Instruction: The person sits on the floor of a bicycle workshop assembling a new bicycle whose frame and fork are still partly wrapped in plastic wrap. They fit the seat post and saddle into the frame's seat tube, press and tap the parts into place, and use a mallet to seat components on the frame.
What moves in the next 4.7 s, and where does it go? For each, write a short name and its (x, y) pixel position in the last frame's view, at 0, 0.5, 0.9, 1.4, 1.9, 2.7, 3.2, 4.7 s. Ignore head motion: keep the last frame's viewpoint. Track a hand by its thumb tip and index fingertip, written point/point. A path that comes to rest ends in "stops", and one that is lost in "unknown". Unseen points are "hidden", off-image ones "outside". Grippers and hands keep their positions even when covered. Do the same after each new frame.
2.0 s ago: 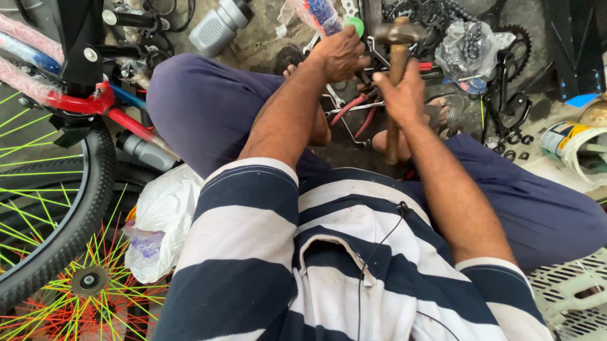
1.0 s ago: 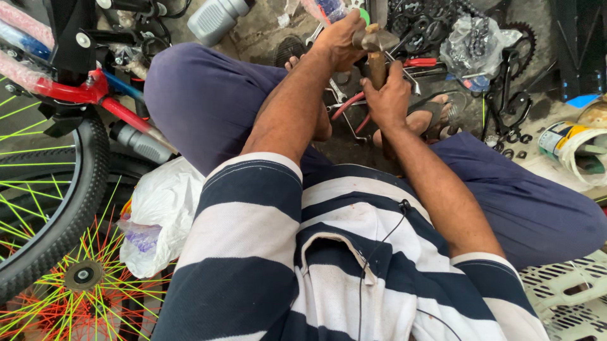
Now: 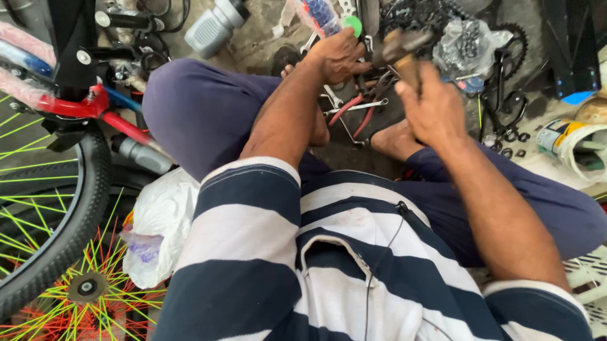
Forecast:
wooden-handled hammer: (410, 78) (383, 80) (397, 79) (395, 80) (411, 81) (409, 74) (400, 87) (433, 80)
left hand: (356, 78)/(376, 63) (357, 78)/(366, 62) (351, 60)/(348, 42) (355, 58)/(352, 43) (364, 75)/(362, 61) (370, 71)/(364, 63) (357, 57)/(352, 48) (362, 78)/(365, 70)
right hand: (398, 84)/(418, 69) (364, 81)/(385, 77) (381, 77)/(401, 75) (378, 80)/(399, 81) (389, 85)/(415, 69) (386, 76)/(415, 63) (385, 85)/(407, 80) (412, 85)/(432, 76)

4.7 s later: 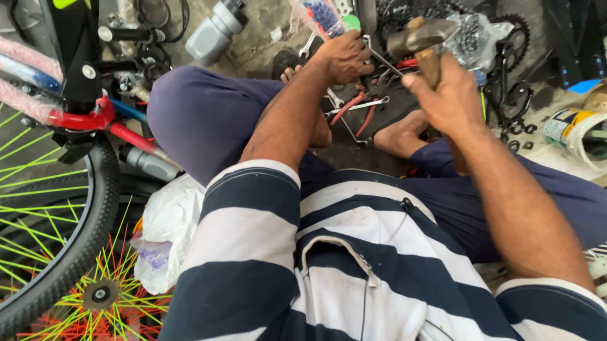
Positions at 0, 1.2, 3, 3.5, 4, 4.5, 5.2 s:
wooden-handled hammer: (432, 76) (431, 97) (474, 76) stops
plastic-wrapped blue bicycle frame: (320, 15) (303, 20) hidden hidden hidden (296, 0) outside
black seat post clamp ring: hidden hidden (351, 107) (350, 102) (358, 108) (358, 97) (442, 149)
left hand: (361, 78)/(364, 70) (344, 69)/(339, 54) unknown
right hand: (411, 82)/(430, 72) (404, 88)/(412, 78) (350, 119)/(354, 113) (348, 109)/(348, 88) (351, 117)/(351, 100) (354, 106)/(356, 92) (432, 127)/(454, 100)

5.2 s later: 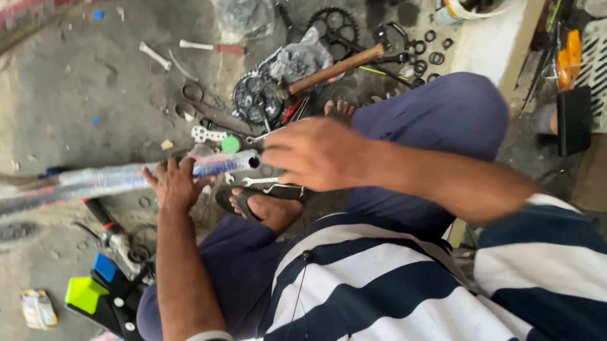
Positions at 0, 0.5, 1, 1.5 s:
plastic-wrapped blue bicycle frame: (128, 180) (117, 185) stops
black seat post clamp ring: (385, 118) (460, 87) (429, 88) (432, 40)
left hand: (212, 180)/(193, 161) (202, 187)/(176, 167) (197, 195)/(170, 175) (206, 185)/(180, 168)
right hand: (292, 176)/(279, 154) (449, 78)/(455, 77) (424, 84)/(435, 78) (435, 53)/(439, 26)

